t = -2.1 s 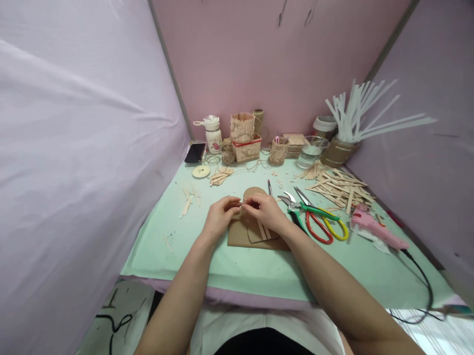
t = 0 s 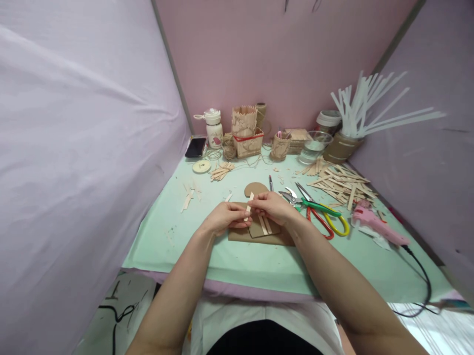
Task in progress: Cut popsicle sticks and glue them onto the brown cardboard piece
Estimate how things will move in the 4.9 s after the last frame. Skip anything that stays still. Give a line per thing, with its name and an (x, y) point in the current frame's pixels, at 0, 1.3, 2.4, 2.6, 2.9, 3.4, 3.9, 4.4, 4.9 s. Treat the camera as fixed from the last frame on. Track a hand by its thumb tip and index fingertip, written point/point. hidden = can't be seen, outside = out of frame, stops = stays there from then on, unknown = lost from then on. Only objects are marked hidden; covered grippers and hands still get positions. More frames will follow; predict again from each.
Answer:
left hand: (253, 213)/(251, 216) (242, 210)/(249, 212) (242, 209)/(247, 213) (243, 210)/(247, 214) (246, 210)/(249, 217) (253, 211)/(253, 216) (253, 215)/(252, 218) (254, 207)/(251, 208) (251, 207)/(250, 207)
right hand: (246, 203)/(256, 207) (244, 207)/(243, 210) (243, 207)/(245, 211) (244, 207)/(244, 211) (246, 203)/(251, 207) (248, 205)/(254, 211) (247, 205)/(254, 212) (247, 202)/(253, 208) (248, 201)/(252, 206)

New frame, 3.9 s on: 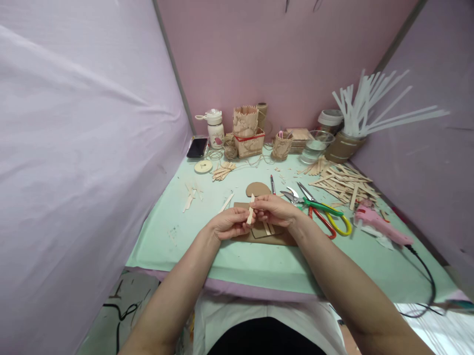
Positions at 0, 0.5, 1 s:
short wooden popsicle stick piece: (251, 210) (253, 199) (251, 197)
left hand: (254, 214)/(253, 217) (255, 206)/(253, 208) (252, 206)/(252, 207)

